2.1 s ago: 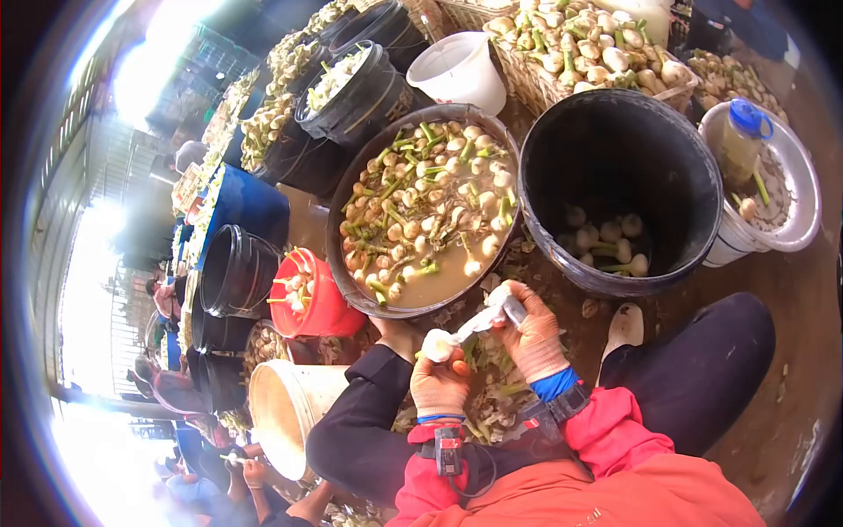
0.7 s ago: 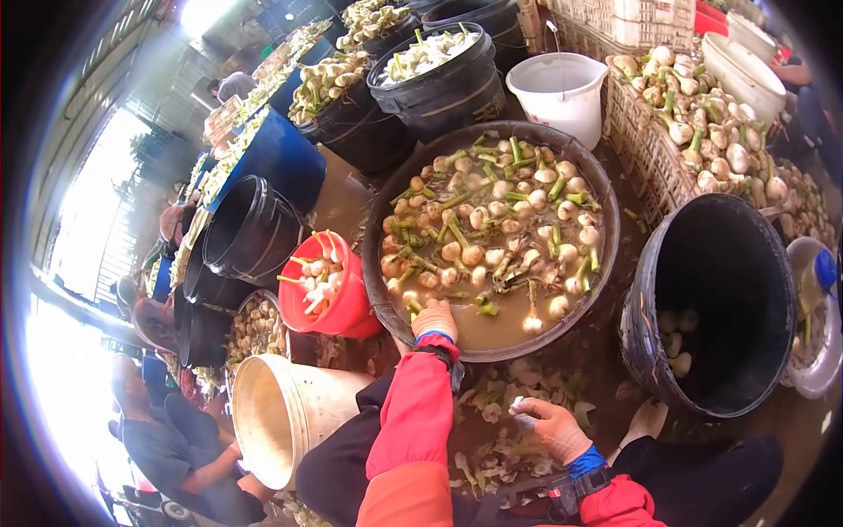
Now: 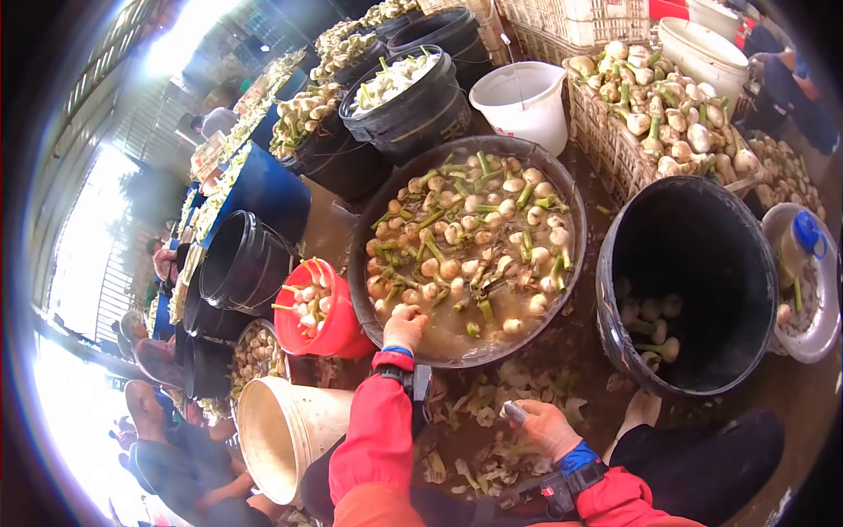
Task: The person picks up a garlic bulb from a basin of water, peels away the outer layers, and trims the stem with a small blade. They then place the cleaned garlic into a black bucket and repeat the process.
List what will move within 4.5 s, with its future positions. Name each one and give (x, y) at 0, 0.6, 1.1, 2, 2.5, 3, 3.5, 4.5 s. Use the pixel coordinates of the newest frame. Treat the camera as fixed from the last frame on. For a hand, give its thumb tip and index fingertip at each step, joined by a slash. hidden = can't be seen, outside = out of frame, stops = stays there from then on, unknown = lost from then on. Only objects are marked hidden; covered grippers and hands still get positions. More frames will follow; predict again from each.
small metal blade: (514, 412) (521, 403) (514, 414) (503, 428) (506, 420) (516, 417) (510, 426) (506, 427)
garlic bulb with slender stem: hidden (474, 368) (505, 434) (471, 431) (499, 435) (485, 430) (491, 434) (485, 440)
left hand: (428, 316)/(419, 303) (469, 366)/(473, 354) (512, 443)/(501, 418) (453, 426)/(464, 416) (505, 439)/(488, 412) (470, 429)/(483, 413) (495, 442)/(482, 421) (485, 450)/(477, 413)
right hand: (514, 417)/(505, 410) (518, 401)/(515, 388) (512, 417)/(515, 397) (501, 432)/(496, 413) (503, 425)/(501, 414) (515, 414)/(513, 391) (499, 425)/(500, 409) (512, 426)/(508, 402)

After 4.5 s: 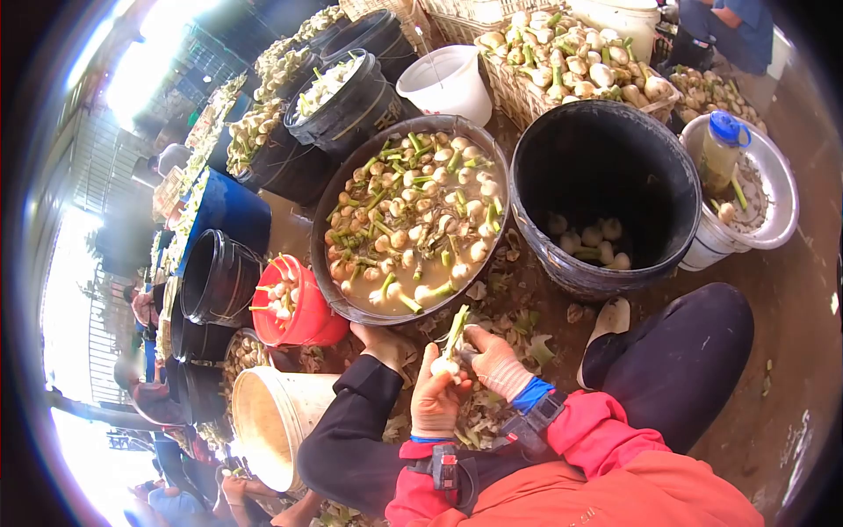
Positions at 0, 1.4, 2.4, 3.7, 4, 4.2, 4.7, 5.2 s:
small metal blade: (465, 356) (467, 357) (471, 347) (469, 357) (473, 369) (473, 358) (473, 334) (482, 340)
garlic bulb with slender stem: (445, 368) (451, 368) (458, 369) (297, 321) hidden hidden hidden hidden
garlic bulb with green stem: (394, 290) (394, 290) (394, 290) (394, 290) (394, 290) (406, 300) (452, 337) (460, 354)
left hand: (445, 374)/(434, 346) (445, 376)/(450, 355) (463, 380)/(460, 363) (300, 330)/(313, 322) (372, 286)/(372, 279) (406, 308)/(410, 297) (464, 350)/(459, 318) (476, 363)/(448, 334)
right hand: (471, 354)/(461, 332) (468, 355)/(456, 334) (470, 347)/(462, 330) (468, 358)/(461, 351) (471, 366)/(460, 360) (471, 356)/(463, 348) (474, 332)/(468, 309) (478, 339)/(468, 318)

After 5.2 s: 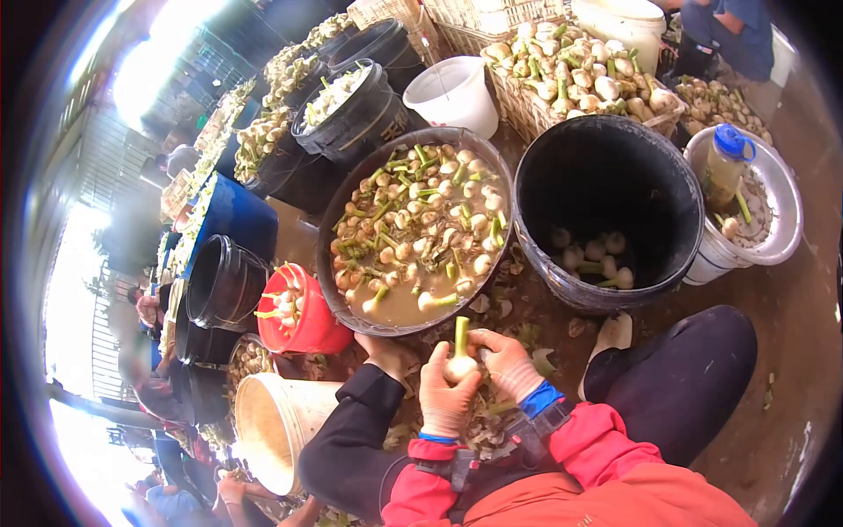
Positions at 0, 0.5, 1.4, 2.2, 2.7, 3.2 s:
small metal blade: (482, 354) (476, 361) (468, 367) (509, 339) (455, 380) (458, 377)
garlic bulb with green stem: (460, 368) (455, 374) (428, 374) (452, 406) (436, 384) (438, 384)
left hand: (476, 377)/(449, 348) (464, 378)/(445, 353) (411, 356)/(445, 361) (439, 397)/(446, 380) (444, 390)/(421, 366) (435, 389)/(424, 376)
right hand: (478, 353)/(469, 333) (472, 359)/(464, 342) (465, 367)/(452, 346) (500, 337)/(501, 328) (448, 378)/(443, 359) (455, 375)/(442, 356)

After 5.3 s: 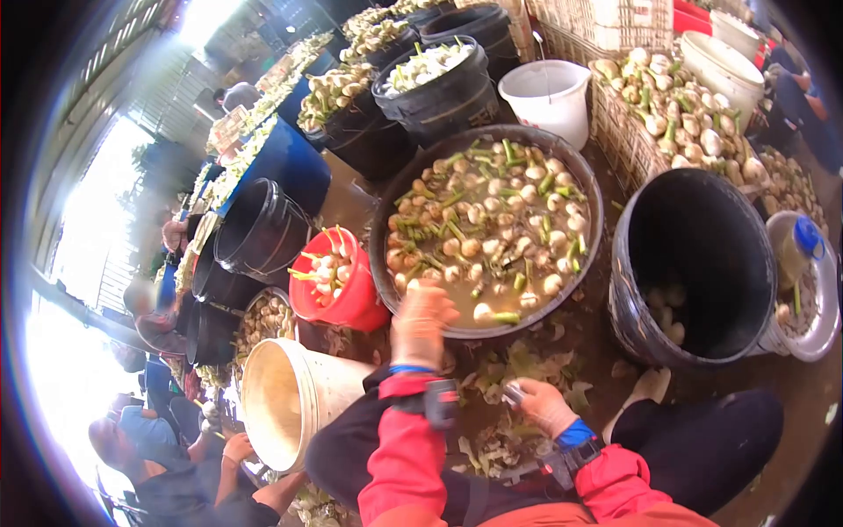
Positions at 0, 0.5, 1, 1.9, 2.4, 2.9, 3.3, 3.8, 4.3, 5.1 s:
small metal blade: (512, 393) (533, 376) (532, 386) (527, 389) (509, 403) (513, 397) (516, 392) (531, 386) (523, 386) (529, 377)
garlic bulb with thick stem: (483, 314) (504, 312) (515, 391) (502, 399) (489, 389) (451, 408) (493, 402) (461, 398) hidden hidden
left hand: (421, 292)/(435, 289) (504, 317)/(503, 304) (527, 407)/(511, 372) (528, 415)/(470, 366) (482, 394)/(476, 380) (421, 395)/(448, 386) (479, 399)/(480, 385) (436, 405)/(451, 382) (422, 303)/(433, 296) (520, 387)/(512, 359)
right hand: (513, 395)/(507, 391) (530, 380)/(525, 365) (533, 386)/(527, 358) (523, 390)/(520, 366) (504, 400)/(501, 384) (558, 359)/(558, 349) (516, 391)/(510, 373) (529, 380)/(526, 372) (518, 385)/(517, 376) (529, 372)/(529, 350)

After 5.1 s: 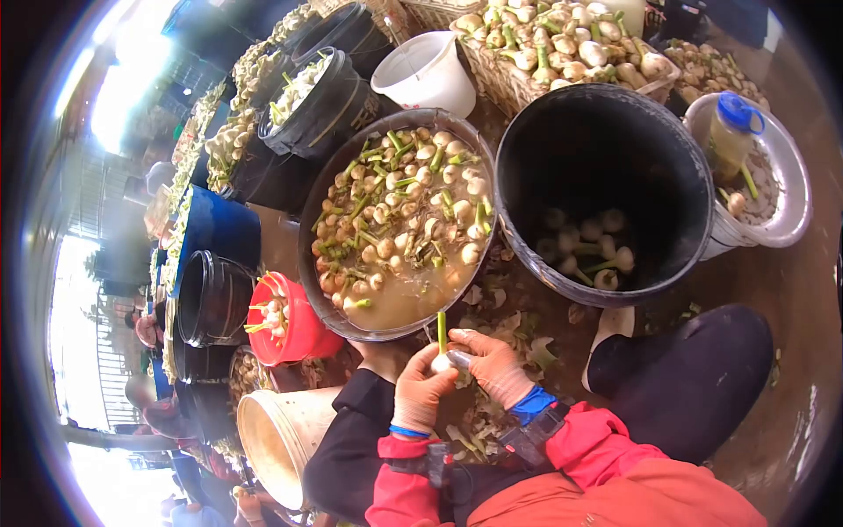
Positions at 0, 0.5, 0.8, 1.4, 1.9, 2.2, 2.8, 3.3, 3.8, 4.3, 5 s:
small metal blade: (460, 358) (463, 373) (457, 372) (462, 364) (470, 364) (453, 379) (477, 349) (466, 379) (479, 336) (477, 357) (467, 364)
garlic bulb with green stem: (443, 364) (437, 378) (443, 386) (441, 377) (458, 397) (440, 394) (397, 378) hidden hidden hidden hidden
garlic bulb with thick stem: hidden (431, 296) (431, 296) (431, 296) (431, 296) (431, 296) (431, 296) (431, 296) (430, 312) (465, 372) (446, 381)
left hand: (453, 372)/(439, 346) (421, 384)/(427, 365) (452, 388)/(427, 363) (416, 373)/(444, 371) (453, 410)/(457, 380) (434, 407)/(429, 366) (381, 387)/(391, 378) (391, 279)/(395, 278) (442, 317)/(434, 294) (477, 385)/(451, 350) (465, 387)/(420, 360)
right hand: (458, 354)/(452, 332) (454, 372)/(443, 356) (447, 370)/(441, 350) (463, 367)/(447, 349) (466, 363)/(462, 348) (450, 387)/(437, 360) (467, 344)/(461, 330) (465, 381)/(461, 367) (475, 336)/(472, 318) (470, 355)/(466, 334) (457, 362)/(451, 341)

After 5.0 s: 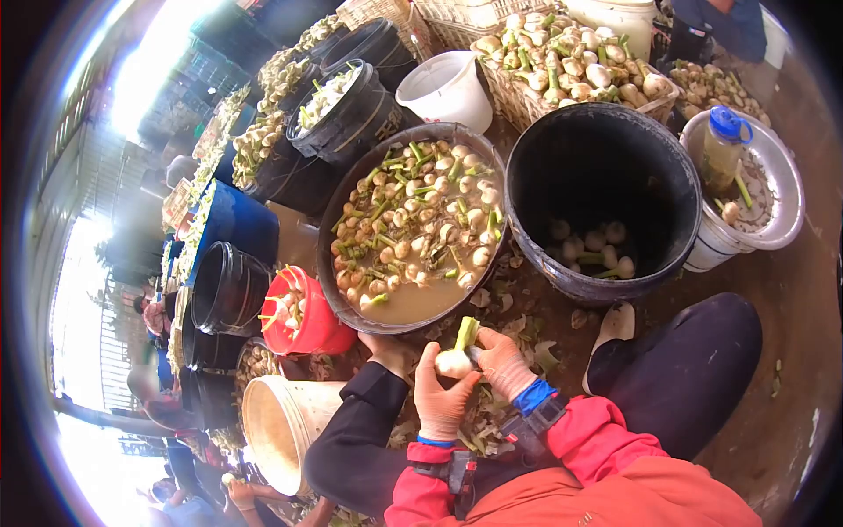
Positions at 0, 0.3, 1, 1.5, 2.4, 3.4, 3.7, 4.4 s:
small metal blade: (473, 353) (465, 355) (459, 371) (457, 382) (452, 403) (473, 362) (478, 349) (454, 362)
garlic bulb with thick stem: (453, 364) (434, 365) (432, 349) (437, 394) (416, 384) hidden hidden hidden
garlic bulb with long stem: (466, 279) (466, 279) (466, 279) (466, 279) (466, 279) (466, 279) (461, 300) (438, 379)
left hand: (470, 373)/(430, 343) (407, 365)/(439, 353) (437, 374)/(411, 344) (421, 378)/(434, 371) (390, 375)/(406, 375) (478, 252)/(475, 248) (475, 283)/(472, 267) (440, 389)/(421, 359)
right hand: (464, 350)/(460, 331) (459, 354)/(449, 337) (448, 373)/(445, 362) (483, 340)/(485, 334) (445, 405)/(438, 398) (470, 364)/(464, 356) (480, 350)/(472, 342) (444, 359)/(441, 345)

